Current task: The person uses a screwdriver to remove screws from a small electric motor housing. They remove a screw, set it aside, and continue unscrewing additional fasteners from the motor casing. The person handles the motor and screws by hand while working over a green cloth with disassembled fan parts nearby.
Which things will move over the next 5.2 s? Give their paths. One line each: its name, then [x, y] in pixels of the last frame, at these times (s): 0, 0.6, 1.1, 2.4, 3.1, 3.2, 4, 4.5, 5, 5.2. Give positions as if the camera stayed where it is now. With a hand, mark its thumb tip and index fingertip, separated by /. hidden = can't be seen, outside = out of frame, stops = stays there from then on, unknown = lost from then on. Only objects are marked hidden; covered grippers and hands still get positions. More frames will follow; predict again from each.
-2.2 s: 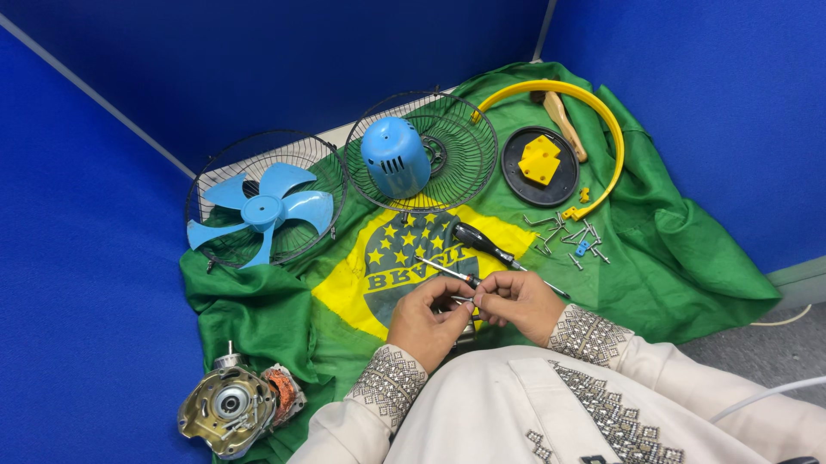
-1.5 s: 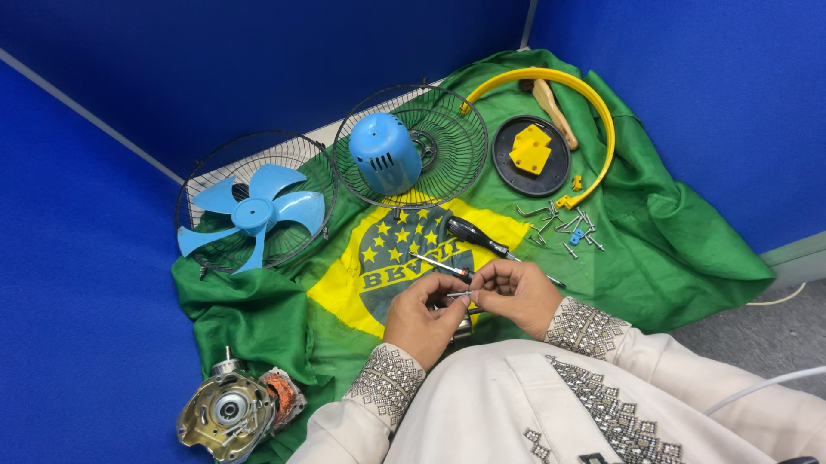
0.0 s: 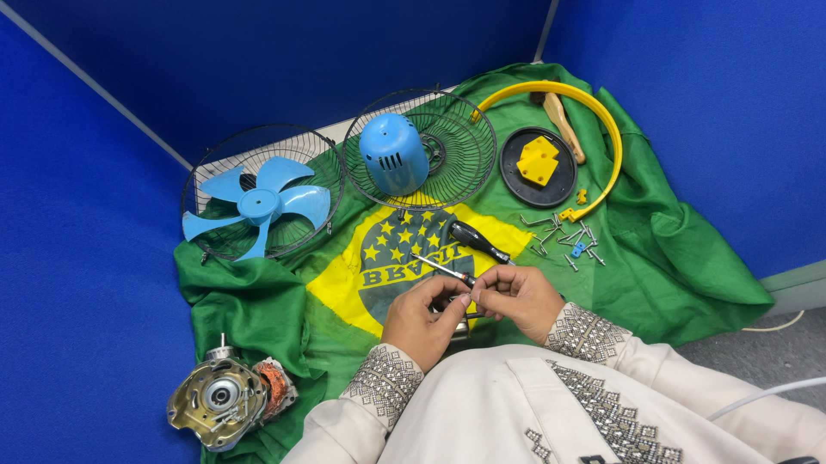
long silver screw: [466, 296] [466, 297] [466, 296] [467, 276] [466, 254] [486, 249] [527, 259] [556, 266] stops
silver motor with shaft: [460, 327] [460, 327] [460, 327] [438, 312] [438, 314] [438, 313] [437, 314] [413, 275] [417, 276] [419, 279]
screwdriver with red and black patterned handle: [466, 278] [466, 278] [466, 278] [466, 278] [466, 278] [466, 278] [466, 278] [480, 280] [486, 281] [488, 283]
left hand: [465, 299]/[463, 292] [463, 301]/[462, 291] [464, 300]/[461, 291] [459, 325]/[406, 275] [457, 324]/[415, 283] [457, 323]/[414, 282] [455, 321]/[422, 289] [429, 275]/[394, 257] [437, 305]/[389, 241] [430, 316]/[401, 241]
right hand: [479, 297]/[475, 295] [479, 299]/[475, 297] [479, 299]/[474, 296] [477, 276]/[476, 276] [479, 256]/[481, 258] [500, 253]/[500, 255] [550, 275]/[550, 272] [501, 310]/[499, 284] [503, 313]/[504, 286] [504, 316]/[504, 288]

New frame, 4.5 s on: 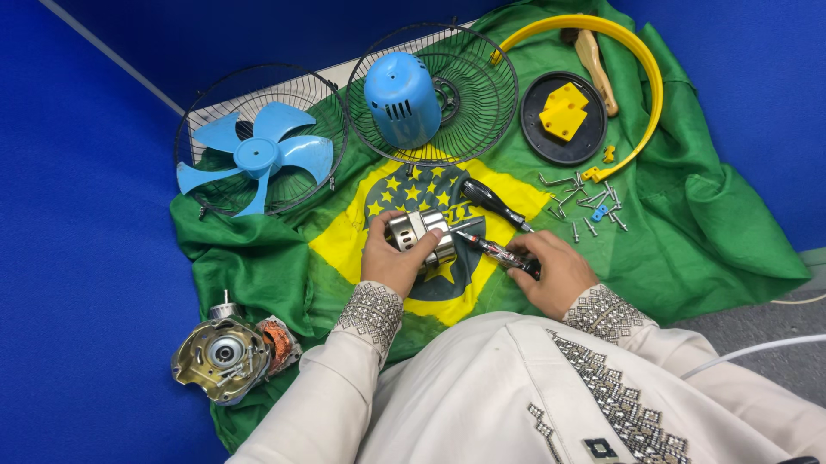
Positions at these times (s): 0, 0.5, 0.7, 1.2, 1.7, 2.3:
left hand: [438, 238]/[401, 216] [445, 270]/[396, 200] [438, 280]/[409, 201] [434, 250]/[402, 221] [417, 227]/[394, 232] [425, 273]/[397, 208]

